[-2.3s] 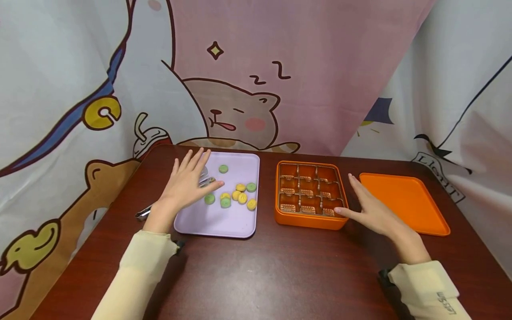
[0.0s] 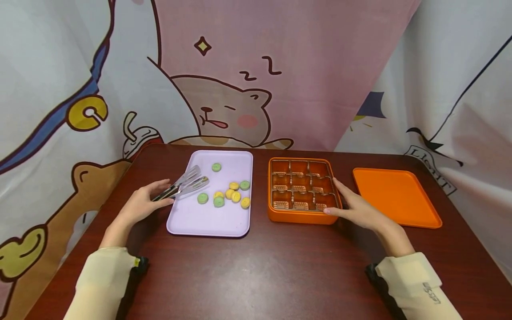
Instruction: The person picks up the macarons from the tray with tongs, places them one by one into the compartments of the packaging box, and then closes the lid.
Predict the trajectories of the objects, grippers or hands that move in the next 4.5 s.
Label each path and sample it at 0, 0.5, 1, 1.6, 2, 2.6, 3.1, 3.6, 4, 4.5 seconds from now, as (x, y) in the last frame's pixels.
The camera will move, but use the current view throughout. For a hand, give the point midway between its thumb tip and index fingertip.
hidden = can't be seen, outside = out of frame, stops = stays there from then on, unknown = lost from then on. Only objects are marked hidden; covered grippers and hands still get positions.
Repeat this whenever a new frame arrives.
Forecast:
metal tongs: (181, 186) (181, 186) (181, 186) (183, 187) (186, 192) (193, 203) (195, 210) (196, 210) (196, 209) (198, 204)
left hand: (176, 191) (174, 194) (177, 194) (177, 195) (181, 200) (186, 208) (187, 214) (188, 214) (188, 214) (189, 210)

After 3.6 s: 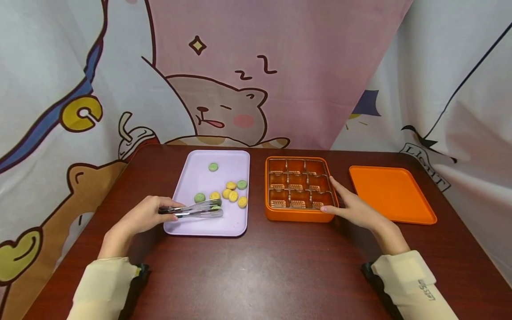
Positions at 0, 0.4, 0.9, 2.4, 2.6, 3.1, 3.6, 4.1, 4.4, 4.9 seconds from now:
metal tongs: (192, 210) (192, 209) (194, 204) (221, 185) (227, 183) (241, 181) (257, 183) (271, 185) (282, 188) (288, 189)
green macaron: (215, 206) (215, 206) (218, 198) (247, 179) (252, 177) (266, 177) (281, 179) (295, 182) (306, 185) (312, 187)
left hand: (185, 215) (185, 214) (186, 210) (215, 191) (221, 188) (235, 185) (250, 186) (265, 189) (276, 192) (283, 193)

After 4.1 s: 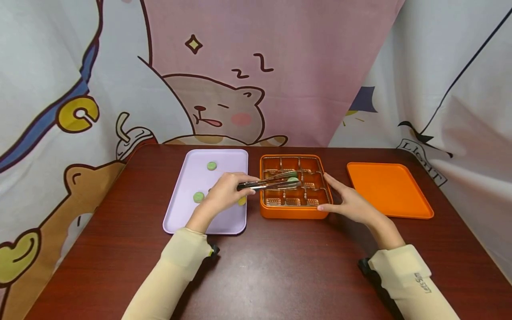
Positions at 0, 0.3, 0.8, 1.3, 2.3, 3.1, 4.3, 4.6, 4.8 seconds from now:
metal tongs: (270, 183) (281, 186) (287, 187) (289, 189) (289, 187) (285, 179) (212, 183) (197, 186) (189, 189)
green macaron: (293, 180) (304, 182) (310, 184) (311, 188) (314, 202) stops
left hand: (264, 187) (274, 189) (281, 190) (283, 191) (282, 191) (277, 187) (208, 194) (193, 197) (186, 200)

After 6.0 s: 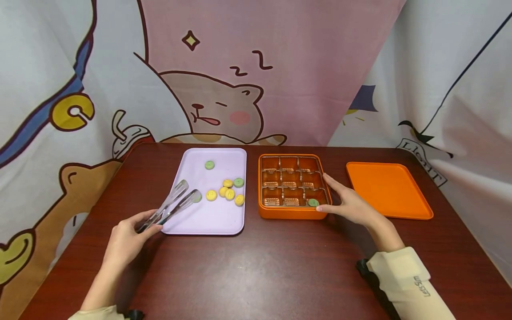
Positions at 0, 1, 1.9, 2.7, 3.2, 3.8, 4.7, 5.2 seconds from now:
metal tongs: (170, 208) (174, 211) (175, 210) (175, 204) (179, 199) (187, 192) (206, 182) (219, 177)
green macaron: (196, 196) (196, 196) (195, 196) (194, 191) (199, 186) (208, 182) hidden hidden
left hand: (164, 219) (168, 222) (166, 222) (164, 217) (169, 211) (177, 205) (197, 192) (213, 185)

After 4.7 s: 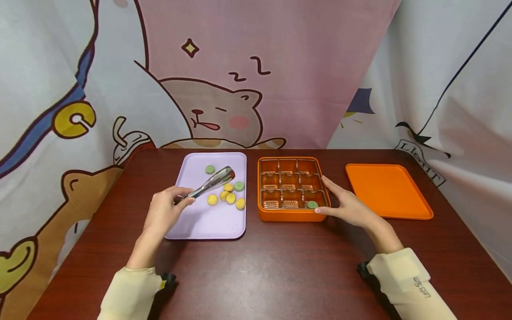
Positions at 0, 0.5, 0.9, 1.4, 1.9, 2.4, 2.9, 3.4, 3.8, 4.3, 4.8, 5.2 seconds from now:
metal tongs: (206, 186) (220, 181) (234, 177) (252, 175) (268, 176) (280, 180) (284, 182) (284, 183) (285, 183) (285, 182) (272, 175) (248, 174)
green macaron: hidden hidden (256, 165) (275, 165) (291, 167) (303, 172) (306, 177) (306, 178) (307, 187) stops
left hand: (198, 196) (213, 189) (229, 184) (246, 182) (261, 183) (273, 185) (279, 187) (280, 187) (280, 187) (279, 187) (266, 183) (243, 184)

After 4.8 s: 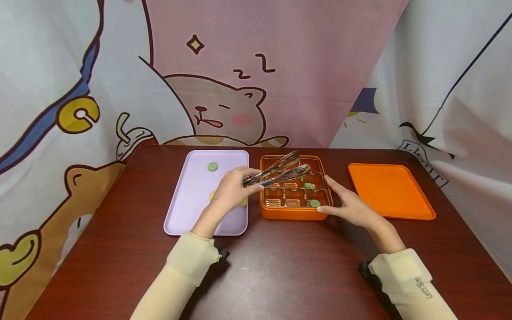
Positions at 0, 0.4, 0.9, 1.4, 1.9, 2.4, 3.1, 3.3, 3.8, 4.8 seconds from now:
metal tongs: (275, 173) (252, 172) (220, 178) (203, 184) (197, 192) (193, 199) (194, 202) (194, 203) (195, 204) (200, 197)
yellow macaron: (212, 196) (212, 196) (212, 196) (212, 196) (212, 196) (212, 196) (212, 196) (214, 195) (215, 195) (221, 187)
left hand: (269, 181) (247, 182) (214, 187) (196, 195) (190, 201) (187, 208) (187, 213) (187, 213) (187, 215) (191, 207)

